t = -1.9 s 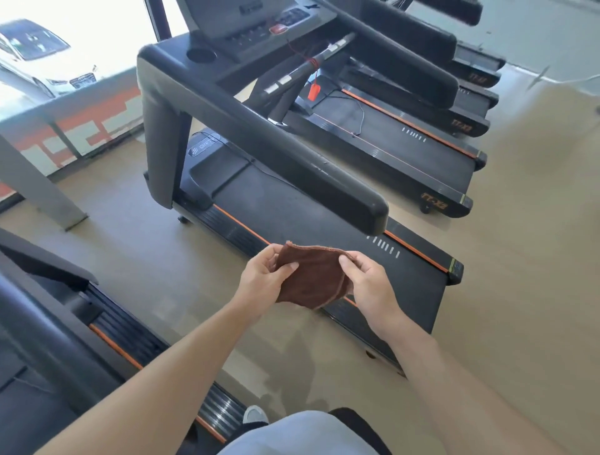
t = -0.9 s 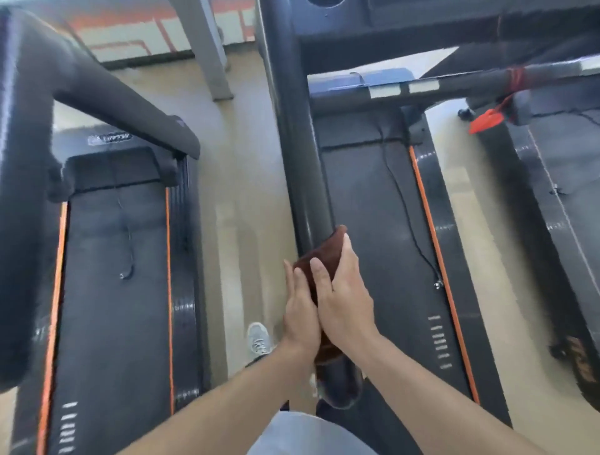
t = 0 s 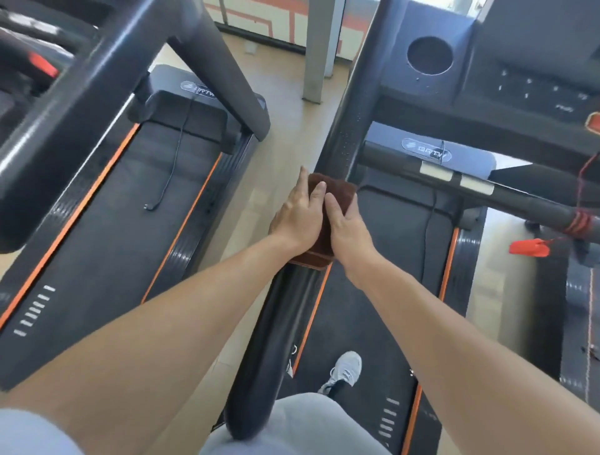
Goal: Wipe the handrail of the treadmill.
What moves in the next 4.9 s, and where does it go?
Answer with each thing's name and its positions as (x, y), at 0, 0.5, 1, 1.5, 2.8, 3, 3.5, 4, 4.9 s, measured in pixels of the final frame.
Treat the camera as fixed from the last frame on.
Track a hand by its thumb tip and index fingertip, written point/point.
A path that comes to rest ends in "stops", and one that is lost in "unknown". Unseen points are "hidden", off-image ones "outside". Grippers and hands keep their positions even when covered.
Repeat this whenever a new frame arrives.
brown cleaning cloth: (326, 218) (309, 279) (266, 334) (257, 399) (377, 37) (373, 39) (346, 113) (330, 171) (424, 133)
left hand: (320, 182)/(304, 163) (291, 279)/(267, 253) (231, 349)/(244, 354) (227, 414)/(227, 381) (365, 15)/(360, 41) (361, 23)/(357, 43) (331, 96)/(328, 123) (314, 154)/(313, 163) (420, 142)/(390, 115)
right hand: (327, 188)/(342, 186) (306, 288)/(304, 250) (242, 340)/(256, 329) (253, 418)/(245, 379) (383, 5)/(377, 5) (380, 10)/(376, 6) (346, 88)/(347, 75) (335, 158)/(340, 129) (457, 95)/(445, 60)

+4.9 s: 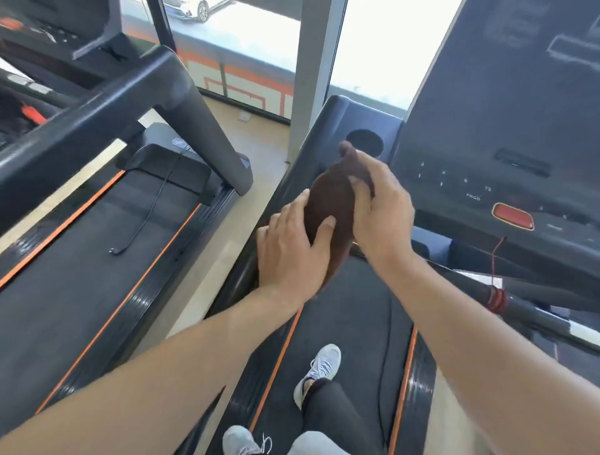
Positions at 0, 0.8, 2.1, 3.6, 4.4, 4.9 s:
brown cleaning cloth: (336, 208) (345, 135) (357, 119) (356, 133) (357, 191) (323, 234)
left hand: (329, 217)/(310, 190) (305, 112)/(293, 132) (303, 116)/(296, 133) (301, 117)/(297, 134) (310, 111)/(304, 129) (296, 176)/(279, 164)
right hand: (360, 180)/(348, 151) (335, 106)/(344, 92) (347, 137)/(351, 120) (352, 155)/(358, 153) (352, 192)/(340, 200) (309, 270)/(321, 210)

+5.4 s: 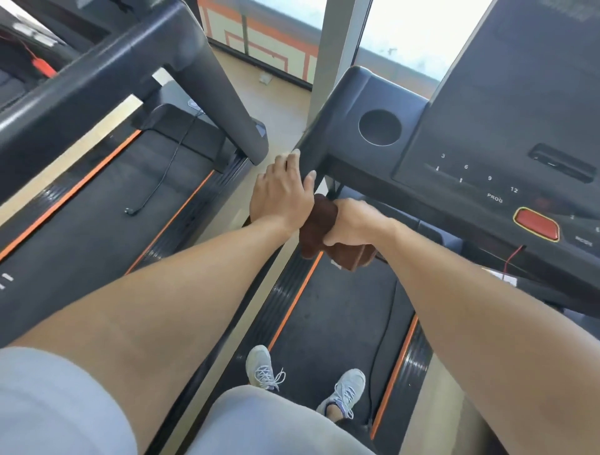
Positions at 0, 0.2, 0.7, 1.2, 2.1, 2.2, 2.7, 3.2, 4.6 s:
brown cleaning cloth: (333, 235) (335, 243) (324, 227) (331, 228) (355, 150) (353, 155) (353, 175) (445, 223) (397, 287)
left hand: (310, 172)/(293, 152) (308, 170)/(293, 152) (301, 155)/(286, 149) (290, 151)/(276, 174) (291, 152)/(275, 173) (291, 151)/(276, 172) (291, 152)/(275, 175) (291, 151)/(274, 173) (379, 268)/(379, 271)
right hand: (325, 241)/(331, 223) (328, 245)/(330, 234) (321, 229)/(333, 215) (320, 238)/(339, 219) (365, 191)/(333, 162) (370, 190)/(340, 172) (351, 196)/(334, 191) (441, 251)/(426, 249) (432, 282)/(430, 282)

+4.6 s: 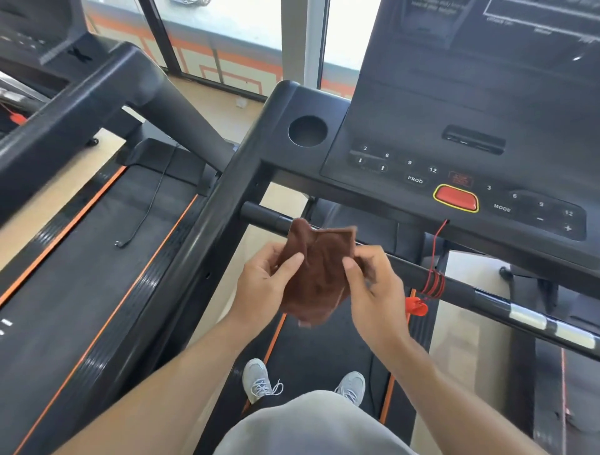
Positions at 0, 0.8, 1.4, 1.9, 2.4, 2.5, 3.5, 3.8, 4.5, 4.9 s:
brown cleaning cloth: (317, 270) (303, 246) (266, 214) (310, 243) (370, 269) (366, 263) (329, 246) (366, 256) (536, 301) (497, 305)
left hand: (299, 255)/(302, 258) (264, 210)/(270, 195) (244, 183)/(230, 158) (253, 199)/(244, 177) (334, 204)/(322, 193) (336, 190)/(325, 197) (338, 190)/(324, 212) (367, 211)/(327, 235) (553, 260)/(550, 286) (451, 274)/(456, 267)
right hand: (348, 261)/(342, 261) (296, 269)/(315, 218) (260, 226)/(268, 210) (311, 247)/(320, 229) (368, 273)/(376, 252) (362, 269)/(376, 253) (324, 258)/(339, 232) (380, 286)/(376, 240) (514, 316)/(502, 299) (512, 289)/(553, 259)

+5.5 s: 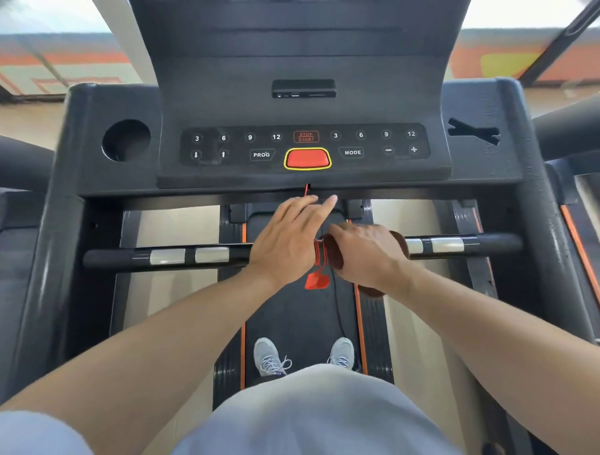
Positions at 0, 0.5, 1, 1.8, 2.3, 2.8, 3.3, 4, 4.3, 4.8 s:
brown cleaning cloth: (364, 258) (350, 268) (447, 251) (462, 254) (364, 250) (467, 245) (483, 246) outside outside outside
left hand: (305, 231)/(325, 196) (300, 230)/(320, 189) (302, 234)/(316, 230) (304, 233)/(302, 237) (304, 234)/(308, 228) (394, 239)/(403, 228) (492, 229)/(462, 229) outside outside outside/(518, 454)
right hand: (335, 257)/(335, 239) (346, 265)/(341, 237) (428, 259)/(427, 235) (461, 253)/(457, 236) (336, 272)/(340, 240) (488, 251)/(471, 226) (454, 310)/(490, 284) outside outside outside

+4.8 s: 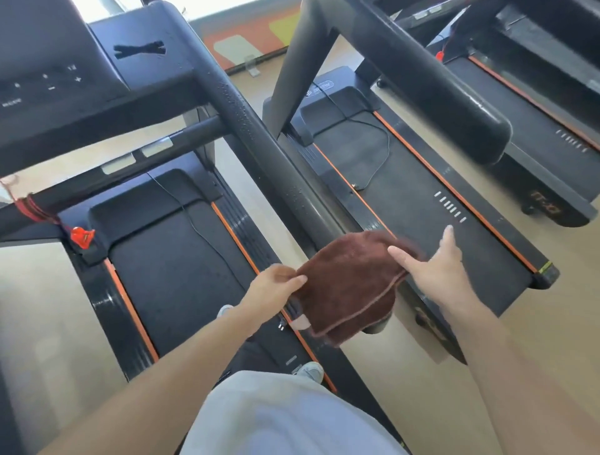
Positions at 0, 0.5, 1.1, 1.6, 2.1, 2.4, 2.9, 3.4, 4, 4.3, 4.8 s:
brown cleaning cloth: (349, 283) (327, 253) (242, 141) (233, 120) (313, 235) (346, 283) (367, 315) (370, 326) (353, 306) (337, 261) (299, 223)
left hand: (306, 276)/(299, 276) (304, 240)/(328, 249) (222, 126)/(247, 136) (217, 120)/(244, 132) (294, 239)/(322, 239) (327, 273)/(352, 280) (353, 313)/(348, 306) (337, 314)/(336, 334) (294, 297)/(302, 313) (324, 319)/(319, 316) (280, 337)/(280, 336)
right hand: (385, 248)/(436, 227) (307, 252)/(340, 215) (229, 127)/(261, 107) (232, 143)/(219, 107) (307, 252)/(307, 206) (334, 288)/(360, 239) (364, 323)/(389, 282) (359, 341)/(388, 301) (381, 280)/(391, 271) (318, 253)/(333, 208) (291, 232)/(275, 182)

